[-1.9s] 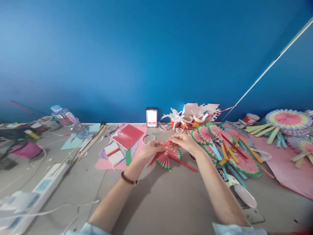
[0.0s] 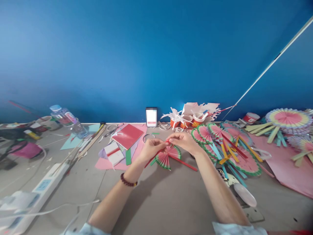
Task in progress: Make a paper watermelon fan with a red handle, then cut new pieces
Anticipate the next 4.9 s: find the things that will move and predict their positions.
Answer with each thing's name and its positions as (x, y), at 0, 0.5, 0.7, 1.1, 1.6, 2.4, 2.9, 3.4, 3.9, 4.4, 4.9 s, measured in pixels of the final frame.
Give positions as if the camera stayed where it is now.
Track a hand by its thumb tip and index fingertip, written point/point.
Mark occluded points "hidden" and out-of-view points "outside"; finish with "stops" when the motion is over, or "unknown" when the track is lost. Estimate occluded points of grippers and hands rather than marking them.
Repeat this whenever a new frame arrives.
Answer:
red folded paper strip: (157, 153) (159, 152) (159, 152) (159, 152) (161, 150) (161, 149) (162, 148) (161, 149) (161, 149) (164, 146) (164, 146)

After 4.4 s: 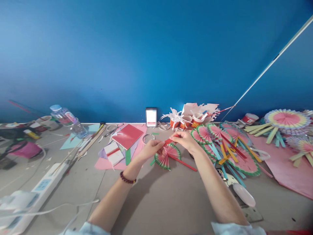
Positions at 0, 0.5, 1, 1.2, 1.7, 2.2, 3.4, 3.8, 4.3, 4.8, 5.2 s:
red folded paper strip: (163, 146) (163, 146) (164, 142) (164, 141) (167, 141) (167, 142) (169, 140) (169, 140) (170, 139) (170, 137) (171, 136)
left hand: (168, 142)/(165, 152) (167, 143)/(164, 152) (167, 141)/(164, 151) (166, 140)/(165, 149) (168, 140)/(167, 151) (168, 141)/(171, 151) (168, 142)/(164, 152) (169, 142)/(165, 153) (169, 143)/(167, 152) (167, 142)/(167, 149) (167, 141)/(168, 147)

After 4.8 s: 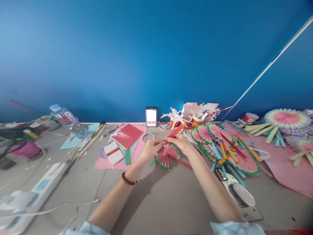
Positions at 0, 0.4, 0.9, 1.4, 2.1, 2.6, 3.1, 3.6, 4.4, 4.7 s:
left hand: (167, 142)/(167, 149) (167, 140)/(168, 146) (166, 139)/(168, 142) (164, 138)/(165, 142) (162, 138)/(162, 137) (160, 137)/(161, 136) (160, 138)/(160, 137) (160, 138)/(160, 135) (158, 139)/(160, 137) (159, 138)/(160, 138)
right hand: (166, 139)/(166, 140) (166, 139)/(166, 139) (167, 138)/(169, 138) (170, 134)/(170, 134) (173, 137)/(170, 135) (175, 137)/(170, 135) (175, 138)/(170, 135) (177, 138)/(171, 135) (179, 139)/(176, 140) (179, 140)/(175, 143)

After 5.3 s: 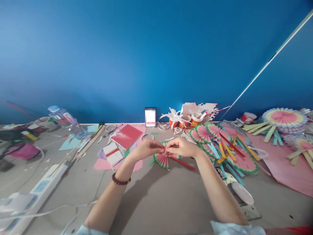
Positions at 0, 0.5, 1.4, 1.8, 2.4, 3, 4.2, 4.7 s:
red folded paper strip: (164, 150) (163, 144) (162, 145) (162, 145) (161, 146) (161, 144) (154, 151) (157, 149)
left hand: (164, 151)/(166, 150) (163, 147)/(164, 145) (166, 145)/(166, 149) (166, 145)/(165, 149) (166, 143)/(164, 150) stops
right hand: (167, 151)/(166, 155) (169, 141)/(167, 141) (166, 142)/(166, 145) (166, 142)/(166, 145) (165, 141)/(166, 145) (164, 142)/(164, 142) stops

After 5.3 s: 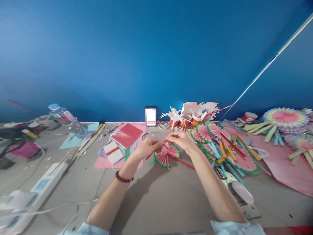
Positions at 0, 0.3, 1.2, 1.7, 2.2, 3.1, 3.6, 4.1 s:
red folded paper strip: (157, 148) (161, 145) (164, 142) (164, 143) (165, 142) (166, 139) stops

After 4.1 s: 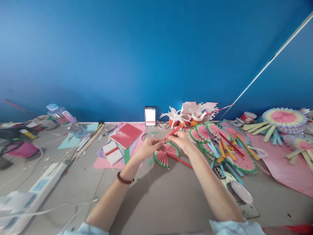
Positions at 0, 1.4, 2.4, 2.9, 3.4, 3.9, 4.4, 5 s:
red folded paper strip: (166, 138) (169, 136) (168, 138) (170, 148) (163, 146) (158, 141) (151, 138) (143, 141)
left hand: (167, 142)/(168, 146) (166, 141)/(166, 147) (168, 146)/(171, 144) (164, 137)/(166, 140) (160, 135)/(158, 139) (152, 130)/(150, 134) (145, 127)/(144, 131) (145, 127)/(145, 128)
right hand: (166, 137)/(166, 138) (165, 137)/(166, 139) (167, 138)/(167, 138) (168, 146)/(168, 149) (160, 144)/(158, 151) (157, 146)/(156, 151) (155, 146)/(154, 150) (156, 142)/(151, 141)

